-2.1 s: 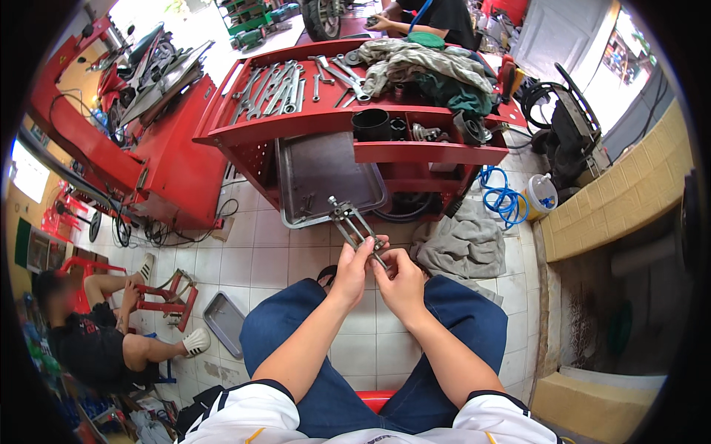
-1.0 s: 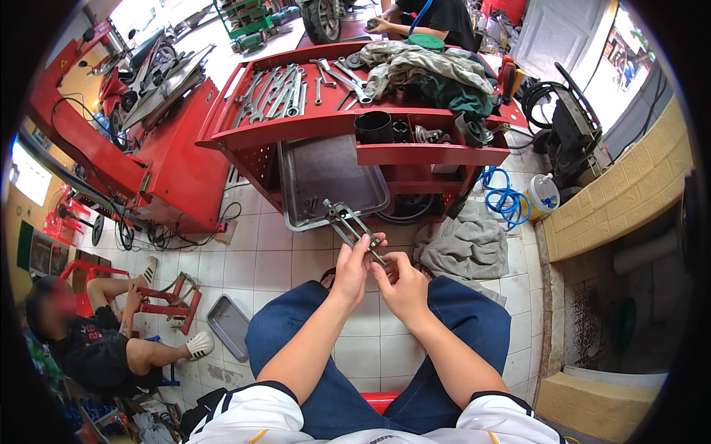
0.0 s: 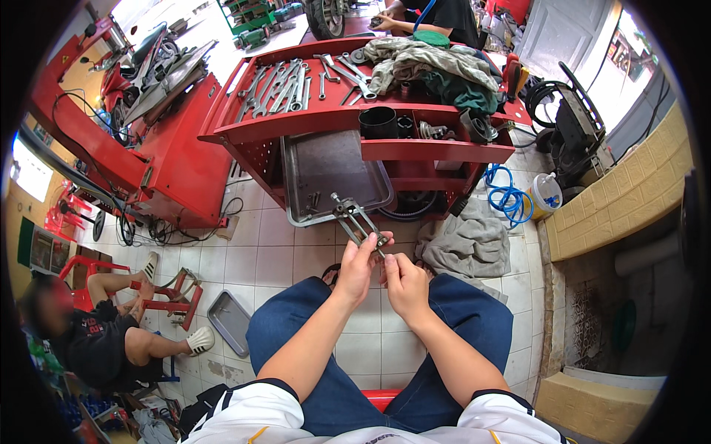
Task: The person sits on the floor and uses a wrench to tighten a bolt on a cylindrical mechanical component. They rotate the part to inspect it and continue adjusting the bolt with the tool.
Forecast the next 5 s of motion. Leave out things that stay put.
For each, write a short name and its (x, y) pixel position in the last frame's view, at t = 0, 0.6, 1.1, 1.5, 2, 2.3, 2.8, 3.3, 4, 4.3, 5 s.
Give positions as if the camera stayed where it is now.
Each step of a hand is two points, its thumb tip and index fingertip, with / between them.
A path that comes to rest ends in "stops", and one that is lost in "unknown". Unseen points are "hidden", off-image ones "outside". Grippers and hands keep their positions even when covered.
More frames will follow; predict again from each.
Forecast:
cylindrical metal puller with center bolt: (359, 224) (362, 223) (360, 224) (363, 224) (365, 224) (378, 266) (366, 261) (365, 239) (365, 253) (362, 255) (357, 252)
right hand: (383, 260)/(386, 266) (382, 263)/(386, 264) (388, 257)/(386, 267) (391, 255)/(383, 268) (404, 247)/(383, 273) (420, 225)/(415, 238) (396, 251)/(397, 276) (396, 244)/(391, 264) (366, 289)/(362, 285) (364, 293)/(362, 285) (357, 289)/(354, 278)

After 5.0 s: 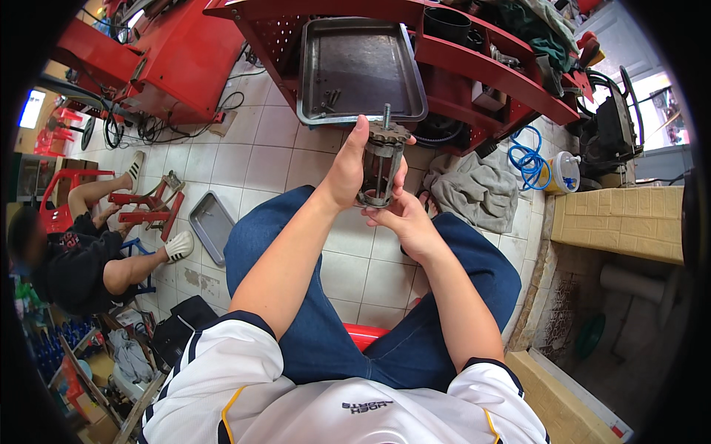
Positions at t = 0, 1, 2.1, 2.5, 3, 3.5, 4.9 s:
cylindrical metal puller with center bolt: (381, 165) (380, 163) (370, 154) (378, 162) (376, 160) (380, 162) (372, 156)
left hand: (351, 110)/(412, 142) (354, 107)/(409, 141) (347, 101)/(399, 133) (354, 105)/(410, 140) (351, 104)/(407, 137) (356, 105)/(411, 139) (338, 102)/(400, 129)
right hand: (370, 209)/(366, 196) (361, 212)/(357, 205) (372, 208)/(365, 201) (359, 214)/(366, 204) (363, 210)/(359, 201) (362, 214)/(359, 203) (367, 217)/(375, 176)

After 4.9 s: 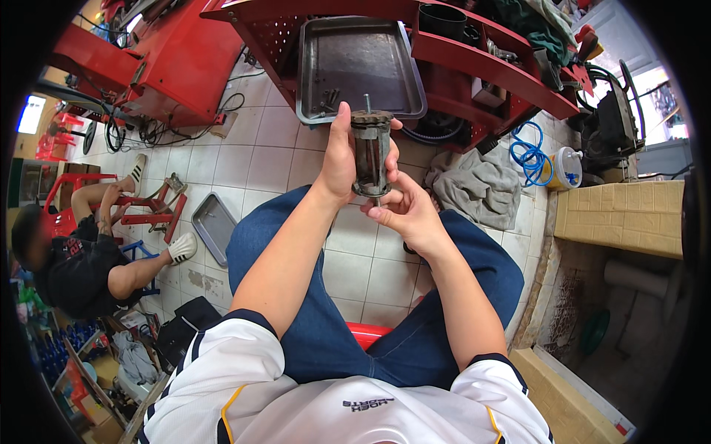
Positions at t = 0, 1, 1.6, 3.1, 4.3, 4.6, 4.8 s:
left hand: (335, 101)/(399, 127) (344, 106)/(404, 135) (352, 106)/(408, 136) stops
right hand: (367, 216)/(376, 175) (362, 218)/(375, 188) (369, 210)/(378, 194) (370, 218)/(362, 211) (378, 207)/(382, 200) (373, 214)/(388, 195) (378, 209)/(383, 189)

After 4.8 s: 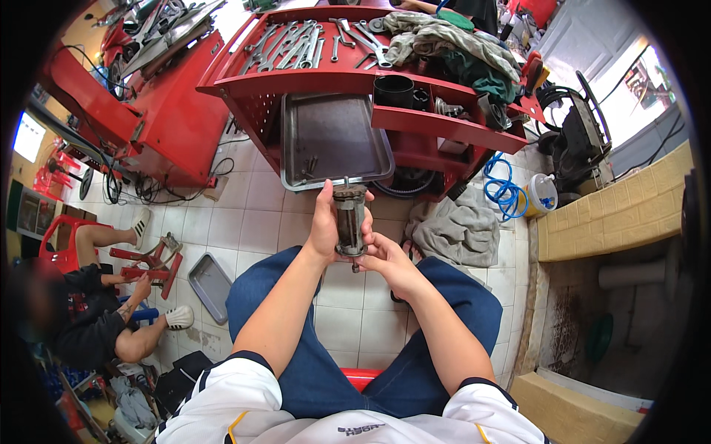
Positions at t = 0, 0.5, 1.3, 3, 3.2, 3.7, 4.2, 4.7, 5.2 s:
right hand: (354, 262)/(358, 244) (349, 265)/(353, 248) (353, 260)/(358, 234) (353, 264)/(352, 242) (347, 269)/(354, 248) (350, 267)/(348, 253) (349, 263)/(346, 259) (348, 263)/(351, 256) (350, 261)/(349, 254)

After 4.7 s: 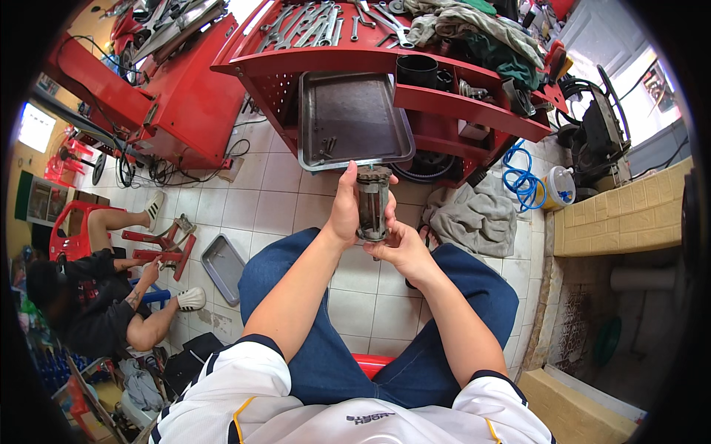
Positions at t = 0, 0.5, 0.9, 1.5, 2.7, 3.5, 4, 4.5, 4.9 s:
right hand: (366, 246)/(370, 239) (368, 244)/(367, 236) (370, 243)/(365, 238) (373, 239)/(364, 234) (375, 235)/(362, 237) (369, 239)/(363, 238) (368, 239)/(365, 237) (374, 233)/(361, 238) (368, 240)/(363, 236)

